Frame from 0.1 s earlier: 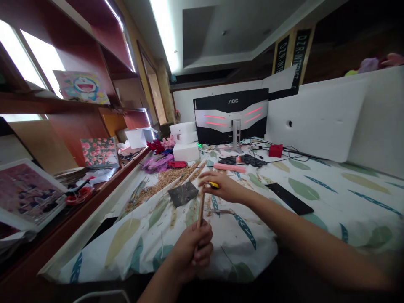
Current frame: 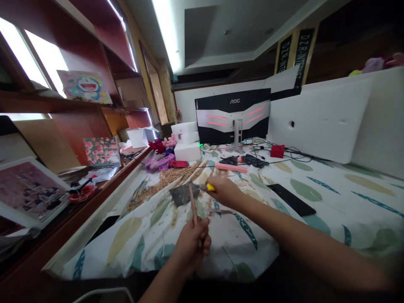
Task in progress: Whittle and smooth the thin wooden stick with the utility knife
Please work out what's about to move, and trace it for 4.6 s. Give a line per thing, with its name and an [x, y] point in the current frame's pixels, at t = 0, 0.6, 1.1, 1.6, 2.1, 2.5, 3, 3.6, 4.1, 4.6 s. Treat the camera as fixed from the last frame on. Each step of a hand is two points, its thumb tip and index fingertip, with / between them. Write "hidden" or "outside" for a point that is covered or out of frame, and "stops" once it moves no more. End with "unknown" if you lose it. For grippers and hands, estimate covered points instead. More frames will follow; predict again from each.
yellow utility knife: [210, 188] [201, 204] [203, 194] [201, 204] [216, 175] [201, 201] [199, 195] [222, 165] [212, 180] [214, 185]
left hand: [209, 218]/[199, 228] [207, 220]/[196, 227] [206, 219]/[196, 227] [207, 220]/[196, 227] [208, 223]/[196, 230] [208, 223]/[197, 228] [207, 224]/[196, 230] [214, 227]/[204, 236] [207, 217]/[203, 217] [210, 225]/[202, 235]
right hand: [204, 191]/[204, 189] [203, 203]/[202, 202] [202, 197]/[205, 195] [202, 204]/[202, 202] [216, 176]/[218, 177] [201, 204]/[203, 203] [201, 193]/[200, 191] [218, 166]/[220, 170] [199, 187]/[198, 183] [203, 193]/[206, 197]

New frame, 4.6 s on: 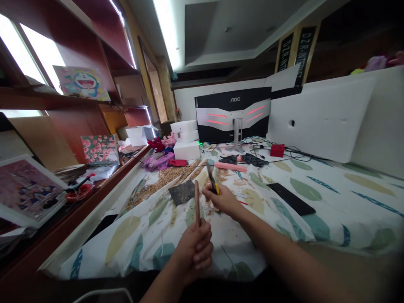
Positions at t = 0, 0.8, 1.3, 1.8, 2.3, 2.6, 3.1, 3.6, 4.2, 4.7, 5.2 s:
thin flat wooden stick: [198, 215] [195, 224] [197, 220] [199, 224] [192, 220] [197, 225] [202, 220] [190, 201] [168, 210] [187, 211] [187, 214]
yellow utility knife: [214, 184] [207, 187] [212, 169] [206, 191] [203, 201] [210, 177] [214, 176] [221, 175] [210, 194] [201, 203] [201, 206]
left hand: [210, 225]/[201, 234] [212, 229]/[201, 236] [218, 234]/[206, 242] [217, 232]/[206, 238] [209, 225]/[200, 232] [219, 238]/[209, 246] [219, 233]/[208, 240] [174, 207]/[184, 206] [175, 204]/[174, 208] [205, 218]/[194, 224] [206, 220]/[194, 225]
right hand: [203, 192]/[206, 196] [208, 188]/[208, 187] [211, 174]/[213, 173] [206, 192]/[207, 190] [204, 201]/[202, 199] [212, 181]/[213, 182] unknown

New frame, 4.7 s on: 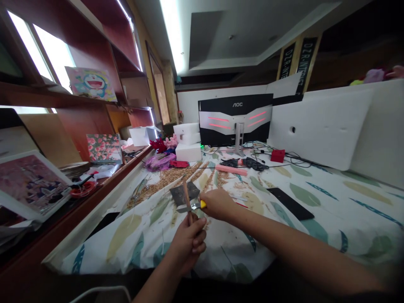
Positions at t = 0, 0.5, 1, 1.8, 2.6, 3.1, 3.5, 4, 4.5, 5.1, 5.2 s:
thin flat wooden stick: [189, 210] [190, 213] [205, 221] [190, 214] [192, 213] [192, 212] [193, 214] [185, 212] [194, 215] [193, 214] [192, 210]
yellow utility knife: [203, 204] [202, 207] [219, 177] [202, 206] [207, 205] [206, 208] [206, 204] [210, 193] [204, 201] [207, 204] [207, 206]
left hand: [207, 218]/[195, 224] [208, 220]/[195, 225] [227, 238]/[214, 242] [208, 222]/[195, 228] [210, 220]/[197, 226] [213, 222]/[199, 229] [213, 227]/[200, 230] [203, 216]/[189, 223] [212, 225]/[199, 230] [211, 222]/[198, 230] [210, 222]/[197, 229]
right hand: [203, 204]/[205, 204] [202, 204]/[202, 204] [217, 179]/[219, 179] [201, 204]/[201, 203] [204, 208]/[207, 205] [206, 207]/[208, 207] [206, 201]/[205, 199] [207, 196]/[210, 194] [203, 201]/[205, 200] [205, 207]/[206, 206] [206, 208]/[207, 207]

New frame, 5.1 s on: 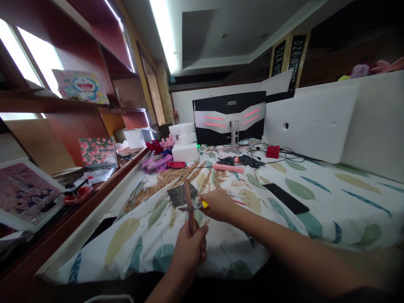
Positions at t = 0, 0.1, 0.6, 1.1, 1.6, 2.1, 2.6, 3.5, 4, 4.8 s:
thin flat wooden stick: [191, 214] [189, 211] [189, 214] [203, 224] [191, 214] [192, 217] [202, 222] [195, 218] [192, 216] [194, 219]
yellow utility knife: [205, 204] [205, 206] [201, 203] [218, 171] [206, 204] [205, 199] [217, 171] [207, 204] [203, 199] [210, 194]
left hand: [208, 221]/[196, 230] [208, 221]/[195, 229] [208, 227]/[196, 231] [221, 244]/[205, 245] [210, 226]/[197, 231] [211, 231]/[198, 234] [222, 244]/[208, 243] [211, 233]/[199, 235] [208, 228]/[195, 233] [212, 230]/[199, 234]
right hand: [202, 207]/[204, 205] [203, 207]/[204, 206] [201, 200]/[200, 199] [215, 175]/[219, 176] [205, 205]/[208, 205] [206, 193]/[206, 193] [219, 172]/[222, 173] [207, 203]/[207, 203] [201, 198]/[201, 196] [208, 198]/[203, 190]

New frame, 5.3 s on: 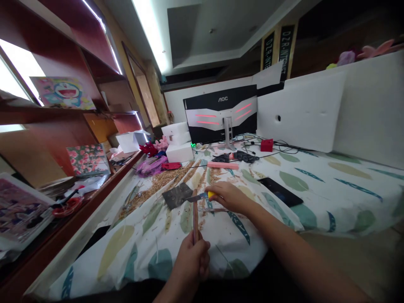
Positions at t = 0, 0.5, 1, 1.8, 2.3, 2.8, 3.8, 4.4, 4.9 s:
thin flat wooden stick: [196, 226] [193, 222] [196, 223] [196, 231] [198, 231] [204, 235] [211, 240] [207, 236] [204, 233]
yellow utility knife: [211, 195] [232, 169] [216, 193] [214, 194] [227, 186] [223, 205] [256, 166] [218, 204] [223, 198]
left hand: [210, 240]/[200, 241] [207, 229]/[204, 236] [208, 229]/[207, 232] [218, 253]/[207, 259] [215, 237]/[206, 251] [224, 249]/[211, 257] [226, 258]/[212, 259] unknown
right hand: [207, 200]/[203, 192] [231, 169]/[228, 166] [213, 197]/[207, 190] [214, 191]/[209, 188] [221, 189]/[220, 183] [216, 196]/[222, 202] [247, 170]/[251, 171] [214, 202]/[216, 203] [221, 193]/[219, 195]

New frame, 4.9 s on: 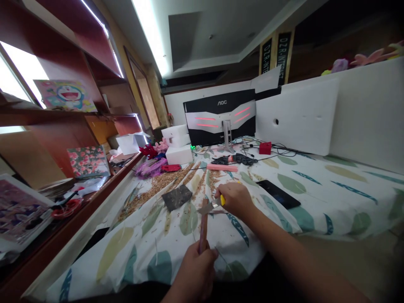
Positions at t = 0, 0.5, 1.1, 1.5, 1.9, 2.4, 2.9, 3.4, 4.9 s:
thin flat wooden stick: [203, 234] [201, 236] [199, 238] [200, 241] [202, 240] [205, 239] [206, 243] [194, 230] [193, 232]
yellow utility knife: [222, 200] [277, 159] [215, 211] [216, 211] [217, 211] [221, 206] [271, 165] [218, 209] [243, 164]
right hand: [220, 195]/[218, 197] [264, 159]/[266, 163] [208, 202]/[214, 211] [210, 201]/[215, 209] [211, 202]/[215, 209] [217, 197]/[218, 202] [260, 163]/[262, 169] [217, 219]/[209, 209] [236, 170]/[238, 168]

